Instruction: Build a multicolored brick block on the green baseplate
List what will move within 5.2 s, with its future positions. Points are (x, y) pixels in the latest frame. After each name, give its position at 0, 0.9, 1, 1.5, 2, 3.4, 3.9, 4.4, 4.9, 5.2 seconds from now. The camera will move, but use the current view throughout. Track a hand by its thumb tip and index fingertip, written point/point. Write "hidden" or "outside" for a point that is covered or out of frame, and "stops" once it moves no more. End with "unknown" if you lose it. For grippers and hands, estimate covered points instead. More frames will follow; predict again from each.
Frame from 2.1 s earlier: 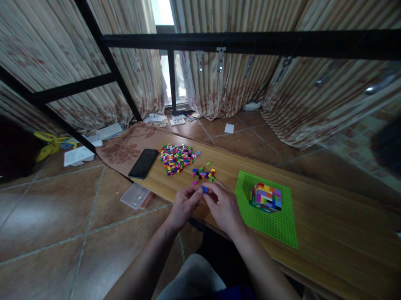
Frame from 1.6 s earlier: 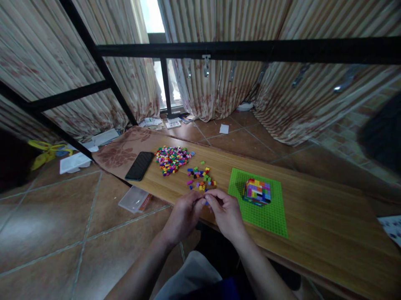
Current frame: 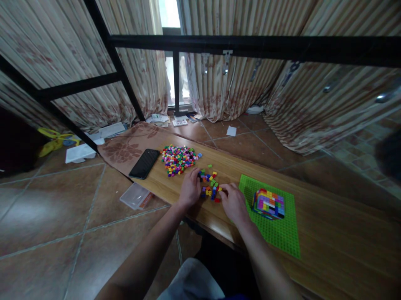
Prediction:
small green brick: hidden hidden hidden hidden (216, 197) (299, 230) (294, 228) (291, 219) (286, 195) hidden
small purple brick: hidden hidden hidden (207, 176) hidden (225, 207) hidden hidden hidden hidden
left hand: (198, 178)/(203, 170) (201, 178)/(211, 171) (202, 177)/(212, 171) (208, 179)/(210, 172) (218, 195)/(214, 193) (227, 210)/(229, 207) (214, 194)/(220, 187) (219, 201)/(226, 198) (235, 201)/(240, 203) (234, 201)/(238, 201)
right hand: (222, 191)/(218, 188) (223, 193)/(219, 186) (223, 193)/(219, 186) (224, 191)/(221, 185) (216, 200)/(212, 194) (299, 233)/(298, 224) (293, 231)/(292, 224) (293, 223)/(289, 216) (287, 197)/(282, 194) (268, 189)/(261, 186)

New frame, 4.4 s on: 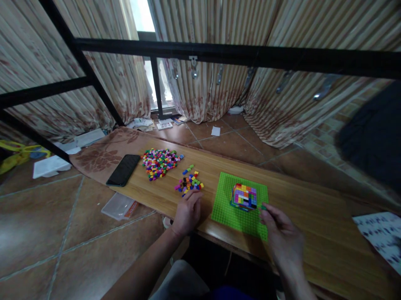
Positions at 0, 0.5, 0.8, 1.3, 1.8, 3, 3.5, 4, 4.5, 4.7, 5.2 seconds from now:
small green brick: (263, 208) (257, 186) hidden hidden hidden hidden hidden hidden hidden hidden hidden
small yellow brick: hidden hidden hidden hidden hidden (202, 185) (202, 185) (202, 185) (202, 183) (206, 185) (219, 191)
left hand: (200, 199)/(207, 196) (216, 198)/(221, 199) (215, 198)/(219, 197) (215, 197)/(218, 197) (215, 197)/(218, 197) (215, 198)/(218, 199) (214, 198)/(217, 199) (219, 204)/(223, 198) (216, 205)/(221, 199) (216, 205)/(220, 200) (216, 202)/(219, 197)
right hand: (264, 211)/(262, 205) (258, 188)/(255, 186) (243, 183)/(237, 181) (240, 185)/(236, 182) (241, 183)/(237, 182) (239, 185)/(237, 184) (256, 182)/(255, 179) (211, 191)/(205, 189) (205, 188)/(199, 185) (204, 187)/(200, 188) (220, 192)/(215, 189)

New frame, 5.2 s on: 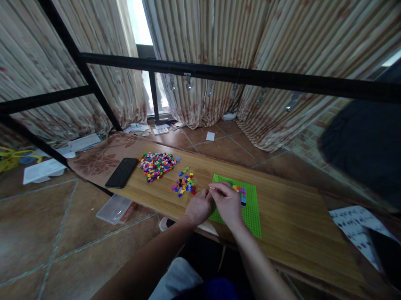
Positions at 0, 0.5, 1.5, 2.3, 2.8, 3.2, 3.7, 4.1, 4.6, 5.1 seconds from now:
small yellow brick: (212, 188) (238, 183) (235, 186) (234, 185) (233, 187) stops
right hand: (213, 189)/(208, 187) (242, 185)/(237, 181) (238, 185)/(230, 180) (238, 186)/(230, 181) (236, 185)/(228, 183) (235, 187)/(229, 184) (235, 186)/(230, 185) (235, 186)/(229, 184) (235, 186)/(228, 186) (235, 187)/(231, 182)

